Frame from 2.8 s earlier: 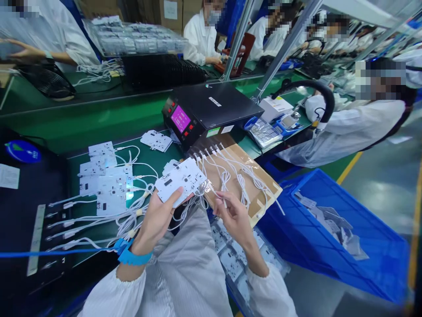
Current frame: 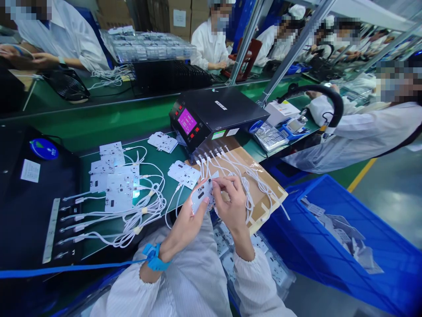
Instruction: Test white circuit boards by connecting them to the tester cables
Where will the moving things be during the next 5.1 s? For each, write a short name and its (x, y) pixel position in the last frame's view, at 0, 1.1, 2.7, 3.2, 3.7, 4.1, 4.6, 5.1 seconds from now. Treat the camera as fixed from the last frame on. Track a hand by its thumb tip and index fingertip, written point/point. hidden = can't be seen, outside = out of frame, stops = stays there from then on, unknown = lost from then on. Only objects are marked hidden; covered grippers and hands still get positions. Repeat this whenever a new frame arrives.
white circuit board: (204, 194) (216, 193) (213, 208) stops
white circuit board: (163, 142) (163, 142) (170, 143) (164, 144) (157, 145) (194, 174) stops
white tester cable: (224, 173) (231, 186) (233, 185) (233, 185) (233, 185) hidden hidden hidden
white tester cable: (247, 192) (247, 192) (247, 192) (247, 192) (248, 191) (234, 183) stops
left hand: (208, 196)/(205, 180) (218, 196)/(213, 181) (174, 122)/(170, 139) unknown
right hand: (215, 184)/(211, 182) (234, 213)/(229, 213) (263, 244)/(246, 229) unknown

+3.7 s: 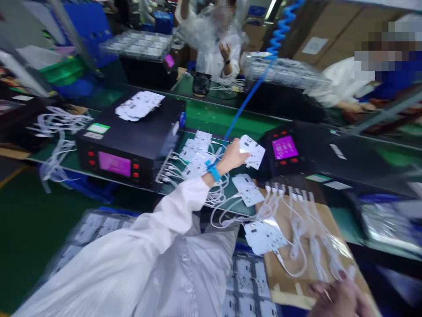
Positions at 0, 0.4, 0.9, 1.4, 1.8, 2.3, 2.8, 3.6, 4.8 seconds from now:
white circuit board: (251, 151) (287, 196) (288, 195) (291, 195) (292, 198) (304, 219) (306, 223) (309, 224) (323, 246)
white tester cable: (316, 255) (308, 233) (308, 233) (307, 233) (307, 236) (326, 227) (327, 230) (322, 227) (317, 226)
left hand: (252, 156)/(248, 145) (283, 197)/(272, 185) (283, 198)/(271, 187) (285, 201)/(269, 188) (283, 204)/(270, 190) (285, 225)/(281, 210) (284, 228)/(282, 214) (284, 233)/(284, 222) (298, 219)/(299, 227)
right hand: (337, 277)/(333, 272) (292, 243)/(289, 238) (285, 238)/(282, 233) (284, 235)/(283, 229) (351, 277)/(337, 278) (314, 232)/(317, 224) (313, 233)/(313, 225) (313, 231)/(309, 225) (322, 253)/(317, 253)

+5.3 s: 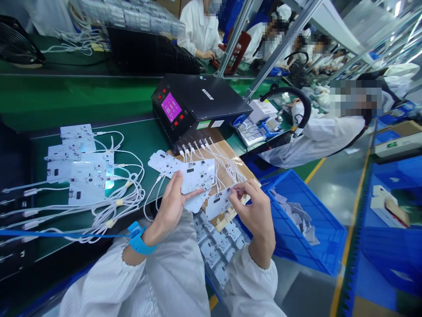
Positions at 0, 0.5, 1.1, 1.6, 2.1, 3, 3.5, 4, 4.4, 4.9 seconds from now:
white circuit board: (218, 203) (210, 210) (210, 202) (228, 200) stops
white circuit board: hidden hidden (198, 179) (216, 181) (214, 180) (210, 180) (212, 182) (214, 181) (216, 185) (222, 192)
white tester cable: (218, 180) (228, 173) (233, 180) (233, 180) (233, 180) hidden hidden hidden hidden hidden
white tester cable: (236, 173) (236, 173) (236, 173) (236, 173) (248, 180) (248, 183) (249, 183) (247, 180) (247, 180) (234, 164)
right hand: (232, 191)/(231, 194) (220, 196)/(218, 197) (218, 193)/(215, 188) (248, 208)/(241, 208) (250, 206)/(247, 205) (231, 193)/(229, 191) (231, 194)/(228, 193) (251, 205)/(255, 201) (270, 188)/(269, 191) (232, 176)/(232, 175)

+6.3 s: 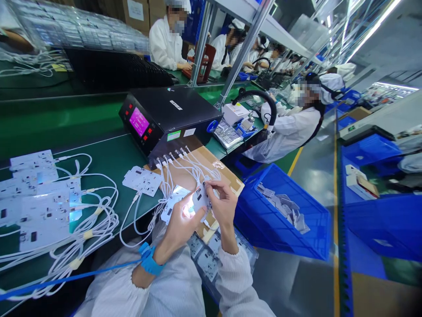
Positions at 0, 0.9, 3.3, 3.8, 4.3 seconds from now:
white tester cable: (204, 173) (201, 183) hidden hidden hidden
left hand: (210, 203)/(206, 193) (192, 190)/(192, 184) unknown
right hand: (207, 184)/(205, 183) (243, 187)/(238, 184) unknown

